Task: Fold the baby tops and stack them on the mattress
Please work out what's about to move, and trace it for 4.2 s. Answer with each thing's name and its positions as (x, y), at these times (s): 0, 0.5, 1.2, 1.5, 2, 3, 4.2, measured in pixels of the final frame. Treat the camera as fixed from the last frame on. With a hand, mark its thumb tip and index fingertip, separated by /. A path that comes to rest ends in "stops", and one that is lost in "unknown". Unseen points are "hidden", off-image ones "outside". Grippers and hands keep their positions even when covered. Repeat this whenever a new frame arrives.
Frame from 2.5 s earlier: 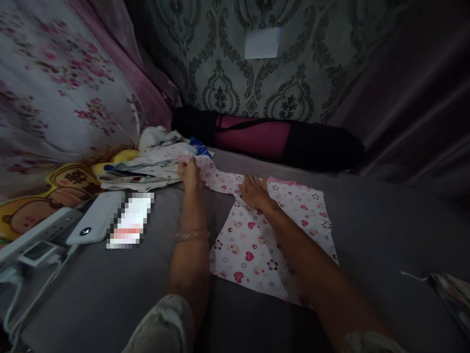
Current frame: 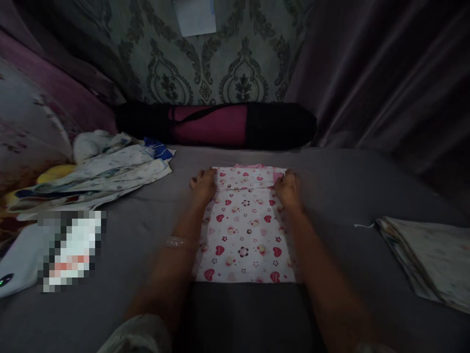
left hand: (210, 183)/(216, 170) (210, 186)/(216, 171) (241, 179)/(241, 171) (241, 177)/(241, 169) (240, 179)/(240, 170) (232, 178)/(227, 170) (230, 178)/(229, 167)
right hand: (282, 178)/(283, 174) (281, 179)/(277, 174) (251, 179)/(251, 168) (244, 180)/(242, 167) (243, 181)/(241, 171) (262, 177)/(267, 166) (267, 175)/(270, 164)

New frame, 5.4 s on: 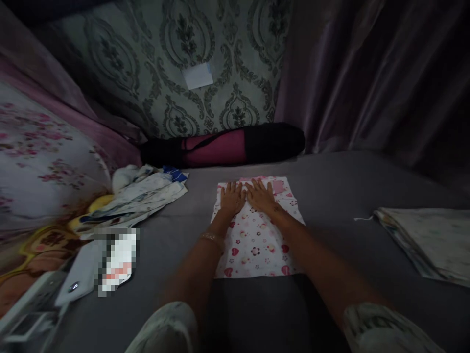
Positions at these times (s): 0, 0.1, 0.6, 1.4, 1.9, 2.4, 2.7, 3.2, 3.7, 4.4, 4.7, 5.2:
pink patterned baby top: (255, 226) (255, 224) (251, 227) (252, 224) (253, 223) (253, 227) (253, 233) (252, 228) (253, 229) (251, 206) (250, 199) (250, 192)
left hand: (244, 192)/(240, 184) (243, 191)/(239, 184) (234, 194)/(229, 186) (229, 212)/(226, 201) (254, 247)/(251, 225) (260, 261)/(257, 239) (264, 287)/(262, 272) (257, 264)/(255, 262) (208, 269)/(219, 261) (209, 203)/(210, 206) (214, 190)/(216, 193) (217, 181)/(216, 183)
right hand: (247, 192)/(245, 184) (247, 192)/(245, 184) (262, 189)/(268, 180) (275, 208)/(278, 195) (265, 243)/(260, 221) (264, 255)/(257, 233) (266, 275)/(258, 262) (271, 267)/(267, 260) (317, 260)/(298, 253) (294, 200)/(293, 206) (287, 188)/(286, 190) (282, 179)/(286, 182)

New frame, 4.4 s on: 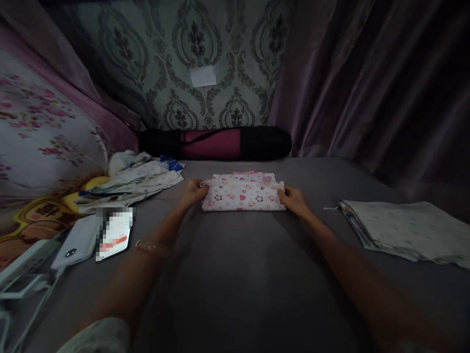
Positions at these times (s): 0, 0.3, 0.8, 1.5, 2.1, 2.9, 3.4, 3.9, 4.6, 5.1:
left hand: (206, 187)/(207, 191) (211, 179)/(212, 181) (214, 171)/(212, 174) (212, 186)/(207, 185) (211, 198)/(209, 191) (238, 181)/(239, 174) (241, 186)/(238, 178) (234, 182)/(232, 176) (234, 183)/(229, 177) (228, 180)/(221, 175)
right hand: (279, 191)/(278, 196) (274, 181)/(274, 184) (271, 174)/(274, 178) (277, 184)/(278, 185) (277, 195)/(278, 192) (244, 182)/(244, 174) (243, 187)/(242, 178) (237, 185)/(235, 178) (242, 184)/(243, 177) (252, 180)/(256, 173)

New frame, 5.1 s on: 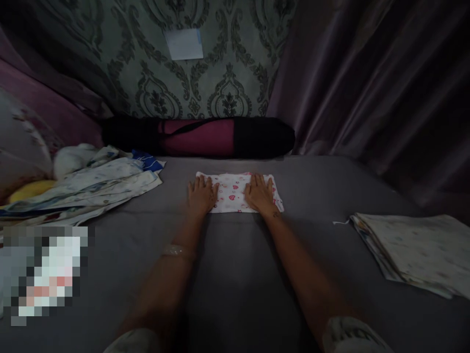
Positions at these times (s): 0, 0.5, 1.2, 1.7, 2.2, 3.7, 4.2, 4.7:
right hand: (248, 184)/(252, 174) (251, 184)/(254, 176) (262, 187)/(265, 178) (262, 187)/(265, 178) (260, 187)/(264, 177) (234, 185)/(237, 175) (224, 187)/(229, 177) (215, 185)/(220, 176)

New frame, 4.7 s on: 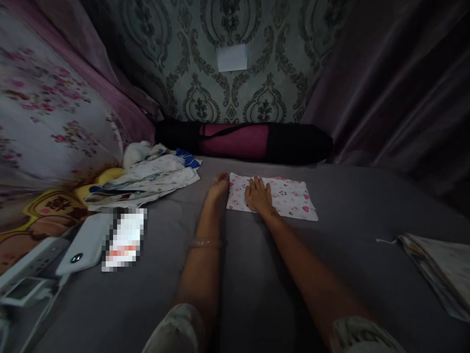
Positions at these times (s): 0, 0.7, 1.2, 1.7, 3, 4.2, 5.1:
left hand: (229, 180)/(228, 174) (226, 180)/(224, 177) (222, 179)/(221, 175) (223, 178)/(222, 173) (249, 192)/(251, 179) (263, 192)/(252, 183) (245, 183)/(244, 180)
right hand: (248, 187)/(251, 179) (237, 189)/(239, 180) (226, 185)/(228, 177) (229, 185)/(230, 177) (255, 190)/(256, 182) (287, 193)/(294, 185) (295, 189)/(295, 183)

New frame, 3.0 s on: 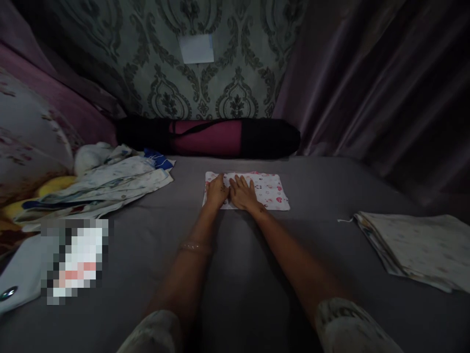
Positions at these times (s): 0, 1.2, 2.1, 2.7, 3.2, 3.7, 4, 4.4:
pink patterned baby top: (245, 191) (246, 191) (243, 193) (249, 189) (254, 175) (252, 231) (251, 229) (248, 223)
left hand: (225, 189)/(227, 176) (239, 188)/(229, 179) (222, 180)/(221, 177) (216, 178)/(214, 175) (212, 163)/(208, 162) (191, 262)/(215, 240) (212, 230)/(220, 217) (249, 218)/(248, 205)
right hand: (231, 187)/(232, 178) (262, 186)/(269, 178) (270, 182)/(270, 176) (285, 181)/(283, 177) (306, 170)/(293, 160) (314, 254)/(284, 243) (295, 232)/(277, 223) (254, 220)/(251, 204)

